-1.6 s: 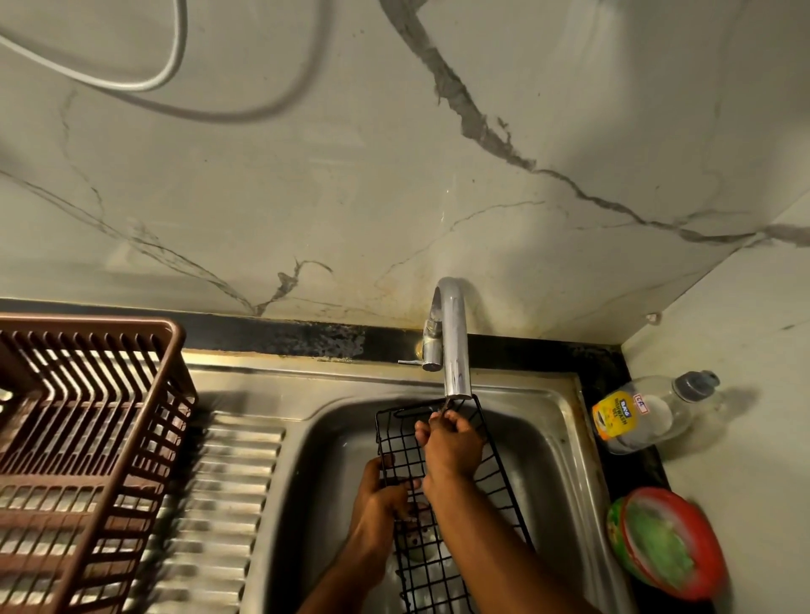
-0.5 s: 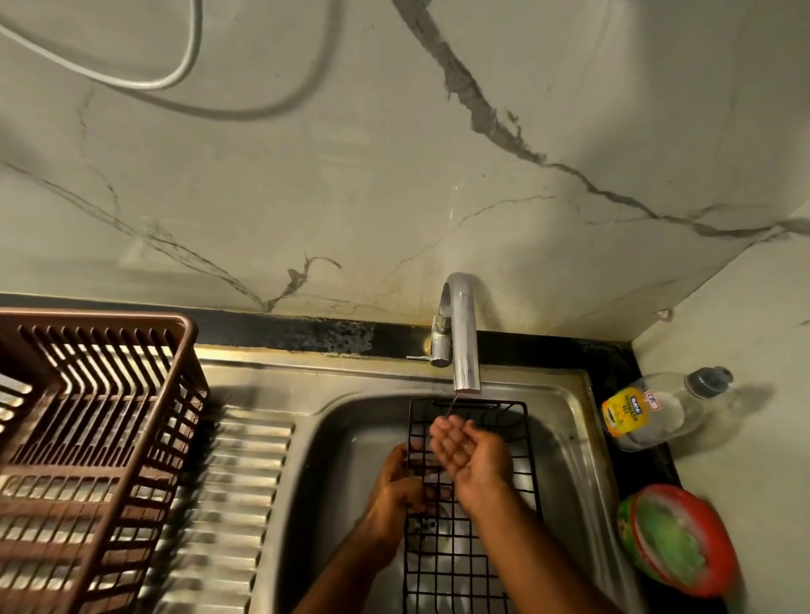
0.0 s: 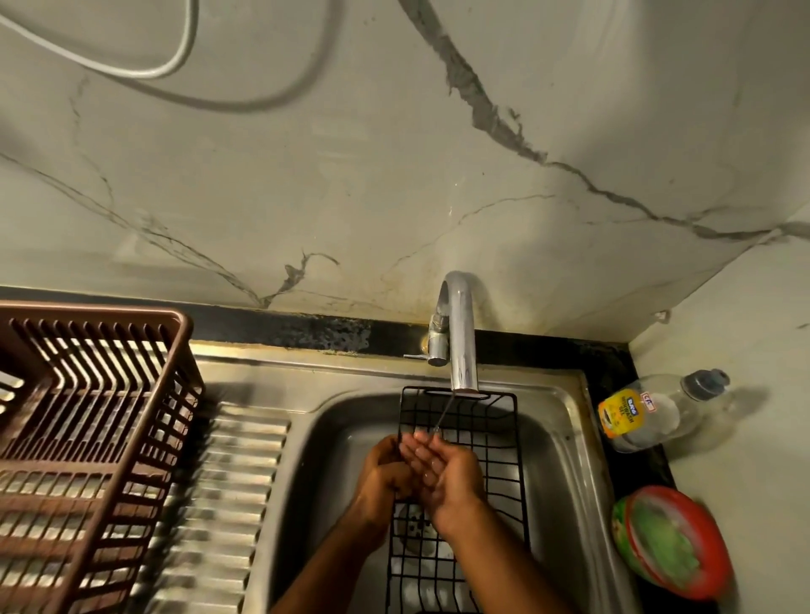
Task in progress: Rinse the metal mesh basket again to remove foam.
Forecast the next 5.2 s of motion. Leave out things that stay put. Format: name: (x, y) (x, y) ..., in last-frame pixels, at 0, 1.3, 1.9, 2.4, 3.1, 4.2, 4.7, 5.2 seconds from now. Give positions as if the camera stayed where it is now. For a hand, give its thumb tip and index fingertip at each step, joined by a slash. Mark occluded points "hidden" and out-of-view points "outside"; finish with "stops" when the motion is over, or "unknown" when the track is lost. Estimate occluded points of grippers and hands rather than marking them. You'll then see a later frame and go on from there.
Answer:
black wire mesh basket: (458, 501) (440, 469) (454, 463) (463, 461) (435, 443) (423, 504) (419, 510) (435, 500)
left hand: (413, 493)/(425, 457) (393, 450)/(411, 420) (412, 434)/(426, 401) (421, 433)/(439, 393) (390, 430)/(405, 381) (373, 441)/(368, 434) (383, 419)/(414, 437) (403, 404)/(427, 425)
right hand: (433, 446)/(414, 440) (414, 451)/(392, 440) (429, 429)/(410, 425) (447, 392)/(430, 385) (445, 398)/(436, 370) (448, 495)/(476, 464) (399, 512)/(449, 447) (413, 474)/(449, 403)

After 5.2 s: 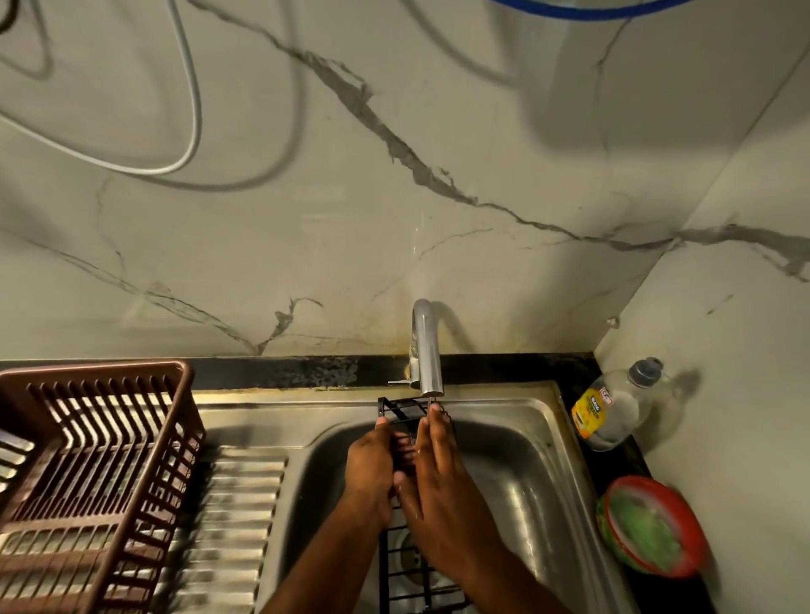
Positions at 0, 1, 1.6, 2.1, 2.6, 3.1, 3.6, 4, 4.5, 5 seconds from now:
black wire mesh basket: (424, 509) (426, 501) (436, 474) (437, 471) (427, 454) (430, 469) (435, 448) (424, 441) (404, 462) (385, 433)
left hand: (386, 422)/(411, 440) (365, 418)/(398, 446) (366, 397)/(380, 431) (363, 395)/(380, 429) (352, 386)/(364, 422) (367, 387)/(385, 421) (363, 381)/(374, 416) (349, 376)/(363, 411) (332, 388)/(339, 428) (310, 383)/(321, 421)
right hand: (396, 477)/(426, 413) (364, 416)/(409, 356) (370, 475)/(403, 410) (373, 472)/(403, 406) (389, 426)/(439, 375) (372, 459)/(407, 396) (378, 555)/(402, 477) (370, 391)/(399, 336) (381, 419)/(418, 360) (415, 460)/(449, 406)

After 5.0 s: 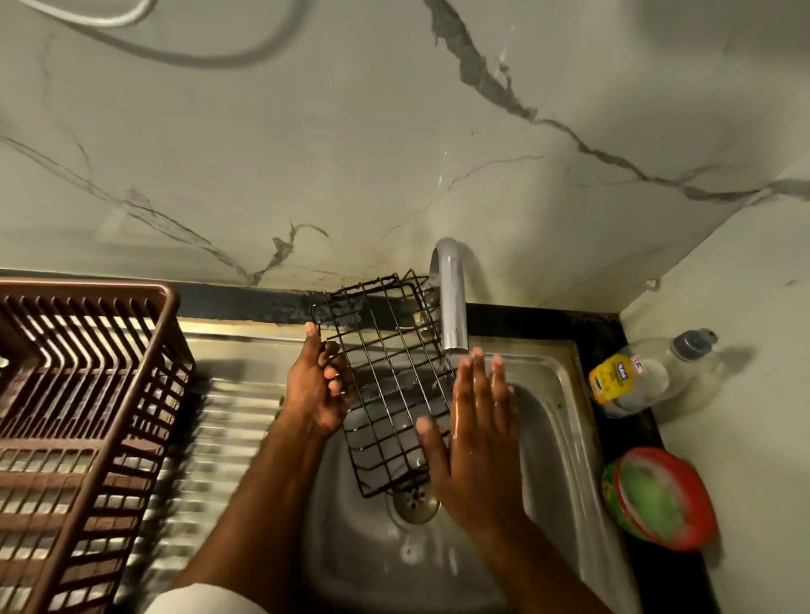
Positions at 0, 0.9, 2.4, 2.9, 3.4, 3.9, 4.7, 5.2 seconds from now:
black wire mesh basket: (391, 382) (416, 390) (445, 477) (436, 418) (474, 431) (463, 413) (423, 415) (405, 396)
left hand: (311, 322)/(322, 365) (327, 339)/(345, 380) (386, 369)/(405, 413) (365, 327)/(376, 368) (395, 336)/(429, 352) (385, 319)/(411, 359) (347, 336)/(358, 377) (329, 326)/(340, 374)
right hand: (425, 417)/(466, 362) (332, 439)/(406, 376) (412, 371)/(458, 314) (368, 455)/(403, 375) (397, 371)/(438, 304) (395, 408)/(430, 339) (401, 336)/(437, 280) (447, 398)/(477, 340)

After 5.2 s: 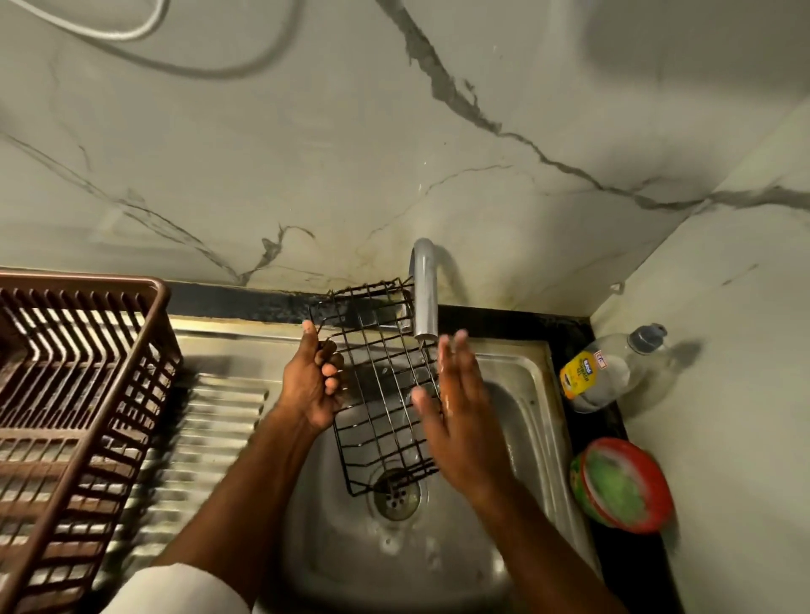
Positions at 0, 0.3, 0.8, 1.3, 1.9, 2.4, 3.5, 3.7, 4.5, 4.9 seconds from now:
black wire mesh basket: (383, 386) (386, 408) (417, 450) (413, 481) (426, 463) (419, 459) (424, 459) (427, 455) (382, 398) (373, 413)
left hand: (313, 320)/(323, 363) (314, 334)/(316, 373) (410, 394)/(396, 352) (435, 361)/(428, 343) (445, 345)/(435, 332) (425, 329)/(412, 324) (458, 325)/(422, 335) (459, 332)/(421, 333) (358, 308)/(334, 342) (335, 322)/(318, 361)
right hand: (420, 383)/(450, 332) (450, 337)/(412, 361) (460, 390)/(440, 432) (453, 416)/(431, 455) (460, 401)/(445, 450) (449, 387)/(429, 434) (449, 395)/(440, 440) (433, 374)/(432, 412) (403, 347)/(421, 351) (423, 354)/(428, 368)

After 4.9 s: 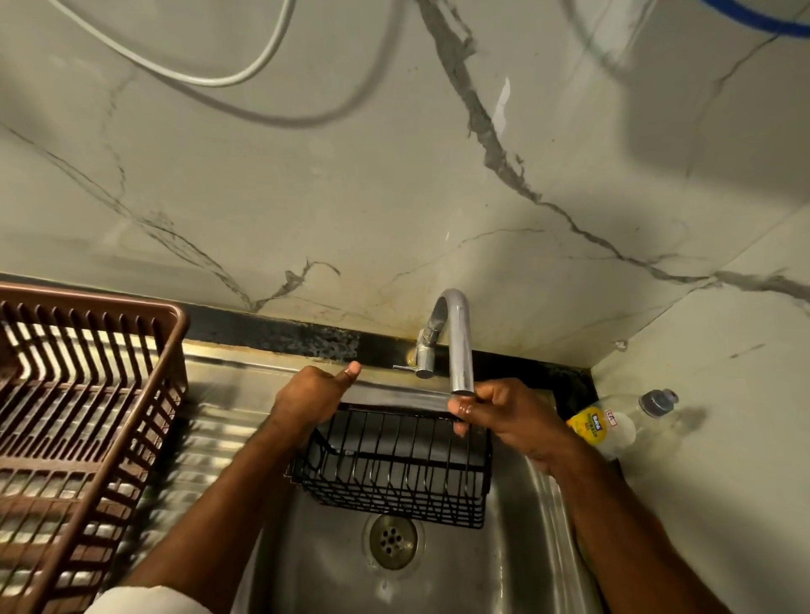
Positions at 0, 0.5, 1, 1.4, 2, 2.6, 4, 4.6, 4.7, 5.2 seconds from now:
black wire mesh basket: (394, 462) (420, 479) (445, 484) (434, 467) (416, 445) (433, 471) (431, 448) (415, 453) (417, 454) (427, 454)
left hand: (354, 362)/(334, 401) (426, 387)/(438, 423) (454, 416)/(436, 428) (418, 382)/(421, 404) (387, 374)/(396, 386) (427, 389)/(428, 418) (346, 376)/(358, 406) (418, 405)/(410, 426) (423, 397)/(407, 427) (387, 390)/(399, 410)
right hand: (452, 406)/(456, 422) (423, 389)/(421, 412) (440, 425)/(435, 422) (424, 394)/(434, 401) (450, 397)/(453, 408) (436, 392)/(431, 403) (491, 416)/(492, 428) (445, 394)/(443, 410) (431, 392)/(435, 410) (472, 419)/(472, 429)

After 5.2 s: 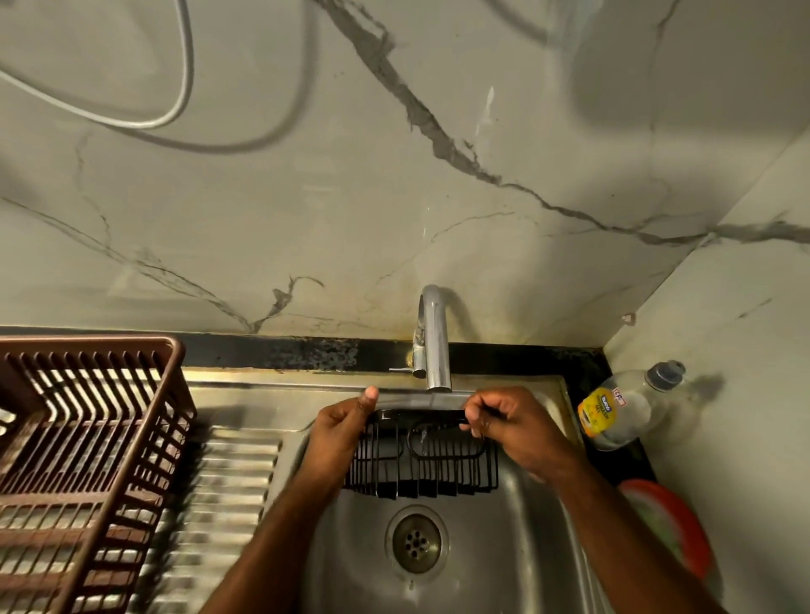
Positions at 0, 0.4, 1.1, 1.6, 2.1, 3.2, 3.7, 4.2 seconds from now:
black wire mesh basket: (420, 453) (440, 506) (439, 490) (450, 488) (474, 482) (456, 460) (448, 458) (451, 474)
left hand: (373, 393)/(390, 412) (365, 458)/(367, 474) (358, 489)/(369, 487) (367, 492)/(371, 488) (383, 482)/(383, 486) (374, 460)/(389, 437) (360, 463)/(380, 438) (372, 464)/(394, 432)
right hand: (464, 413)/(462, 424) (484, 460)/(482, 469) (526, 465)/(507, 467) (408, 441)/(389, 438) (385, 439)/(386, 437) (412, 480)/(381, 467) (433, 444)/(417, 451) (398, 428)/(383, 431)

